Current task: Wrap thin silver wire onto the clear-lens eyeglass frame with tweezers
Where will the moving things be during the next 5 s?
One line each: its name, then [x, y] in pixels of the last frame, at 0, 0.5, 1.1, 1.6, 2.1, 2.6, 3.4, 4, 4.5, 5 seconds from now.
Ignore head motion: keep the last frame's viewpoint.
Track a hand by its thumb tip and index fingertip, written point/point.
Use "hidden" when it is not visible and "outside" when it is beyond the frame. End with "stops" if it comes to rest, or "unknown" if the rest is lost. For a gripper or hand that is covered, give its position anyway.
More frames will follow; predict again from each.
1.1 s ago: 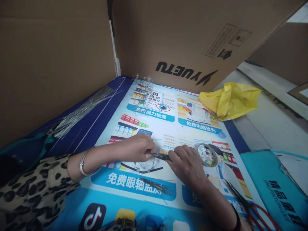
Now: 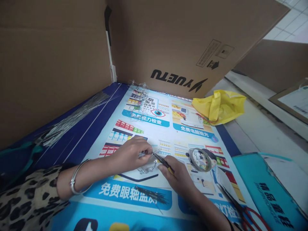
yellow-handled needle-nose pliers: [165, 163] [164, 161] [165, 161] [164, 160] [162, 161] [170, 158] [167, 159] [163, 160] [164, 160] [166, 159]
left hand: [148, 153]/[150, 156] [149, 155]/[151, 158] [148, 153]/[151, 156] [149, 154]/[151, 158] [148, 156]/[150, 160] [144, 153]/[148, 156] [147, 153]/[145, 154] [146, 153]/[145, 152] [146, 156]/[151, 156] [145, 154]/[153, 155]
right hand: [160, 165]/[165, 169] [164, 162]/[167, 164] [166, 162]/[168, 163] [165, 161]/[166, 161] [165, 162]/[167, 164] [171, 158]/[172, 158] [167, 161]/[170, 162] [162, 161]/[165, 163] [161, 161]/[164, 163] [164, 161]/[168, 163]

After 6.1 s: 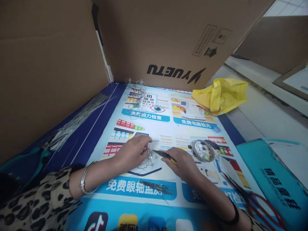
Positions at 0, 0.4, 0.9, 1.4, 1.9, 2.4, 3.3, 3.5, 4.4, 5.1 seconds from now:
yellow-handled needle-nose pliers: [167, 156] [165, 157] [165, 156] [165, 156] [170, 152] [165, 149] [163, 146] [161, 142] [165, 146] [156, 167]
left hand: [144, 149]/[151, 143] [144, 148]/[151, 145] [145, 148]/[151, 145] [144, 148]/[151, 145] [146, 149]/[152, 143] [148, 142]/[148, 146] [149, 140]/[147, 149] [149, 142]/[152, 147] [145, 151]/[146, 148] [145, 150]/[146, 149]
right hand: [163, 158]/[164, 157] [161, 160]/[162, 158] [161, 159]/[163, 158] [162, 159]/[163, 158] [166, 155]/[169, 157] [161, 151]/[164, 152] [159, 147]/[160, 150] [155, 145]/[156, 147] [161, 145]/[160, 147] [161, 154]/[159, 155]

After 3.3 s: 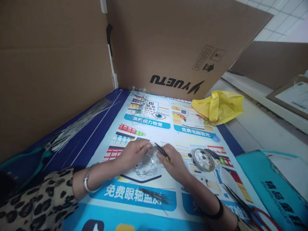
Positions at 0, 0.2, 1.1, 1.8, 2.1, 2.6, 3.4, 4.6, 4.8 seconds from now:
yellow-handled needle-nose pliers: [163, 153] [162, 148] [166, 152] [156, 173] [155, 172] [152, 171] [153, 174] [154, 175] [160, 163]
left hand: [150, 145]/[148, 154] [150, 147]/[152, 153] [146, 156]/[147, 153] [146, 155]/[147, 155] [146, 155]/[147, 154] [146, 154]/[146, 155] [144, 155]/[146, 156] [145, 156]/[149, 155] [145, 158]/[151, 157]
right hand: [159, 153]/[160, 157] [156, 150]/[156, 153] [161, 151]/[161, 153] [162, 160]/[159, 160] [161, 160]/[158, 161] [158, 161]/[157, 162] [155, 162]/[156, 164] [158, 164]/[154, 165] [161, 159]/[157, 159]

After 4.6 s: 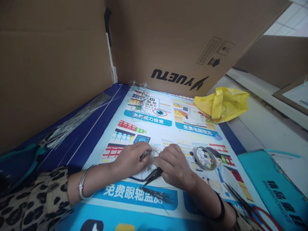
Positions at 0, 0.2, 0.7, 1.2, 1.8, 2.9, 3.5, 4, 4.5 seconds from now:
yellow-handled needle-nose pliers: [155, 174] [163, 162] [169, 149] [168, 151] [171, 149] [163, 156] [163, 151] [162, 132] [163, 133]
clear-lens silver wire frame: [151, 162] [151, 164] [152, 164] [152, 164] [152, 164] [150, 166] [151, 163] [157, 139] [156, 139]
left hand: [146, 154]/[151, 153] [146, 157]/[152, 156] [147, 155]/[153, 155] [147, 154]/[151, 156] [148, 155]/[153, 157] [146, 156]/[151, 159] [147, 151]/[150, 154] [149, 130]/[151, 132] [151, 132]/[152, 133]
right hand: [160, 163]/[156, 164] [163, 158]/[159, 158] [161, 149]/[163, 154] [160, 151]/[162, 155] [163, 149]/[163, 152] [168, 154]/[168, 156] [168, 146]/[167, 148] [166, 132]/[164, 133] [163, 134]/[162, 134]

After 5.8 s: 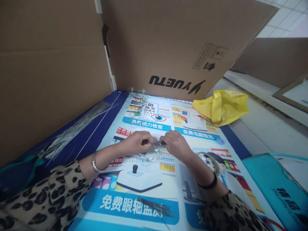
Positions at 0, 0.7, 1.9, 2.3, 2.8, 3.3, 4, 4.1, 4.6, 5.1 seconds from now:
clear-lens silver wire frame: [151, 153] [151, 153] [150, 143] [150, 146] [150, 145] stops
left hand: [148, 145]/[151, 147] [151, 144]/[152, 146] [145, 136]/[146, 139] [146, 138]/[147, 141] [146, 136]/[146, 140] [147, 139]/[149, 142] stops
right hand: [165, 141]/[161, 142] [166, 142]/[161, 142] [160, 145]/[164, 144] [159, 145]/[166, 145] [160, 145]/[165, 145] stops

